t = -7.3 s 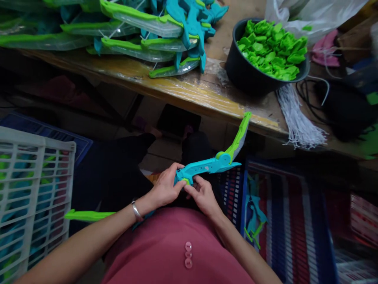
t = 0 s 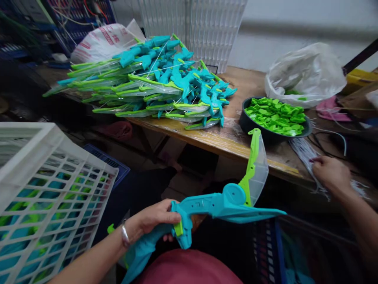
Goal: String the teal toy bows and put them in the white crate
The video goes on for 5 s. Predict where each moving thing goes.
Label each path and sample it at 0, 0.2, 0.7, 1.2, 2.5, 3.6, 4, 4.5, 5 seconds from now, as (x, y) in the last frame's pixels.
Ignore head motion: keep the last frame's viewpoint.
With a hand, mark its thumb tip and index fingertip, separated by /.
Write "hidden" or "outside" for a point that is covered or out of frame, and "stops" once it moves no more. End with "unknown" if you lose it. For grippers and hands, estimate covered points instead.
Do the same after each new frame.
teal and green toy bow: (182, 221) (191, 218) (206, 233) (190, 242) (188, 226) (188, 227) stops
small green plastic cap: (178, 229) (188, 223) (202, 239) (185, 247) (190, 238) stops
white bowstring: (313, 167) (283, 174) (215, 190) (214, 203) (257, 201) (252, 202) stops
left hand: (182, 217)/(187, 224) (192, 214)/(201, 221) (204, 230)/(205, 243) (190, 236)/(187, 251) (197, 229)/(187, 233) stops
right hand: (304, 159)/(300, 168) (247, 201)/(243, 203) (214, 201)/(207, 198) (219, 188)/(217, 185) (264, 185)/(260, 186) (260, 183)/(258, 185) stops

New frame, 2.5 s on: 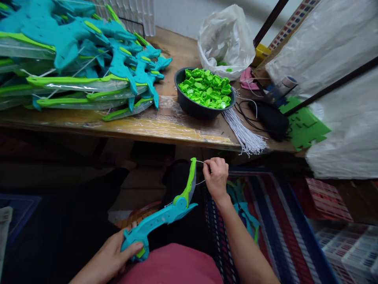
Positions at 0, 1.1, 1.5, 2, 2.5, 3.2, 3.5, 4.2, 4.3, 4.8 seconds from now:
teal and green toy bow: (137, 239) (138, 240) (137, 241) (138, 241) (138, 241) (152, 234) (138, 248) (151, 235) (154, 244) outside
small green plastic cap: (141, 252) (141, 253) (142, 253) (142, 253) (142, 253) (152, 245) (138, 257) (153, 241) (159, 250) hidden
white bowstring: (202, 180) (198, 183) (197, 184) (197, 183) (197, 184) (198, 188) (194, 192) (179, 207) (175, 211) outside
left hand: (146, 240)/(138, 246) (146, 240)/(141, 248) (146, 241)/(140, 249) (147, 240)/(141, 248) (146, 241)/(141, 247) (156, 233)/(154, 226) (127, 242)/(122, 225) (23, 240)/(31, 233) (32, 241)/(47, 228) outside
right hand: (205, 163)/(203, 164) (203, 161)/(201, 164) (200, 161)/(200, 165) (200, 162)/(199, 166) (201, 161)/(200, 166) (210, 166)/(213, 174) unknown

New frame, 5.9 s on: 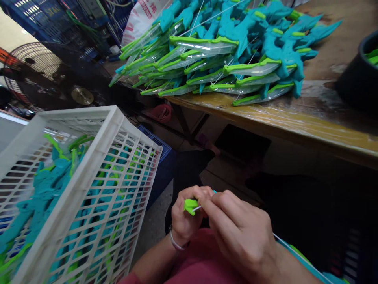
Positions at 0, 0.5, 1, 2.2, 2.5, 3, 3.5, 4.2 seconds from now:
teal and green toy bow: (281, 248) (287, 249) (276, 256) (294, 253) (297, 252) (296, 252) stops
white bowstring: (289, 248) (308, 231) outside (324, 233) (323, 232) (322, 231) (319, 229) (318, 229)
left hand: (180, 195)/(201, 213) (190, 188)/(212, 190) (209, 184)/(214, 175) (216, 186)/(217, 196) (217, 185)/(217, 191) (215, 183)/(219, 194) (215, 178)/(219, 190) (215, 180)/(220, 188)
right hand: (213, 210)/(199, 196) (207, 199)/(202, 190) (249, 180)/(240, 184) (216, 191)/(221, 199) (227, 191)/(218, 193) (222, 192)/(215, 189) (220, 185)/(216, 184) (218, 187)/(214, 180)

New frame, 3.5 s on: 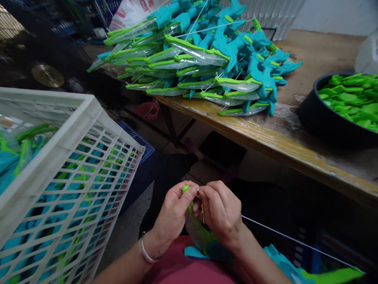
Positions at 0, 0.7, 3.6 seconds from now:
teal and green toy bow: (263, 257) (263, 257) outside
left hand: (197, 185)/(200, 197) (197, 187)/(201, 196) outside
right hand: (202, 192)/(199, 191) (200, 194)/(196, 188) (238, 101)/(230, 103)

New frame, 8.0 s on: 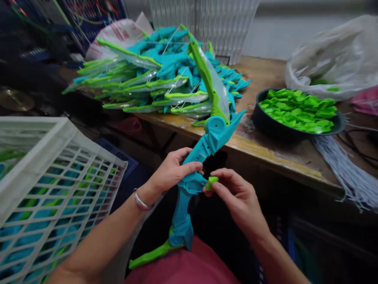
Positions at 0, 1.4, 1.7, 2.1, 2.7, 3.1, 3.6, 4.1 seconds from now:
teal and green toy bow: (191, 183) (187, 187) (187, 190) (183, 181) (130, 163) (151, 188) (147, 225) (148, 228)
small green plastic cap: (211, 183) (194, 192) (192, 194) (188, 186) hidden hidden hidden hidden
small green plastic cap: hidden hidden hidden hidden hidden (256, 125) (148, 237) (151, 228)
left hand: (205, 163)/(200, 159) (196, 196)/(190, 179) (194, 196)/(187, 183) (187, 184)/(180, 169) (131, 126)/(147, 124) (117, 180)/(154, 164) (118, 231)/(156, 199) (126, 232)/(154, 202)
right hand: (212, 184)/(212, 177) (199, 193)/(200, 187) (193, 195)/(197, 188) (209, 175)/(210, 165) (272, 120)/(275, 120) (262, 111)/(260, 110) (157, 225)/(154, 227) (157, 215)/(152, 222)

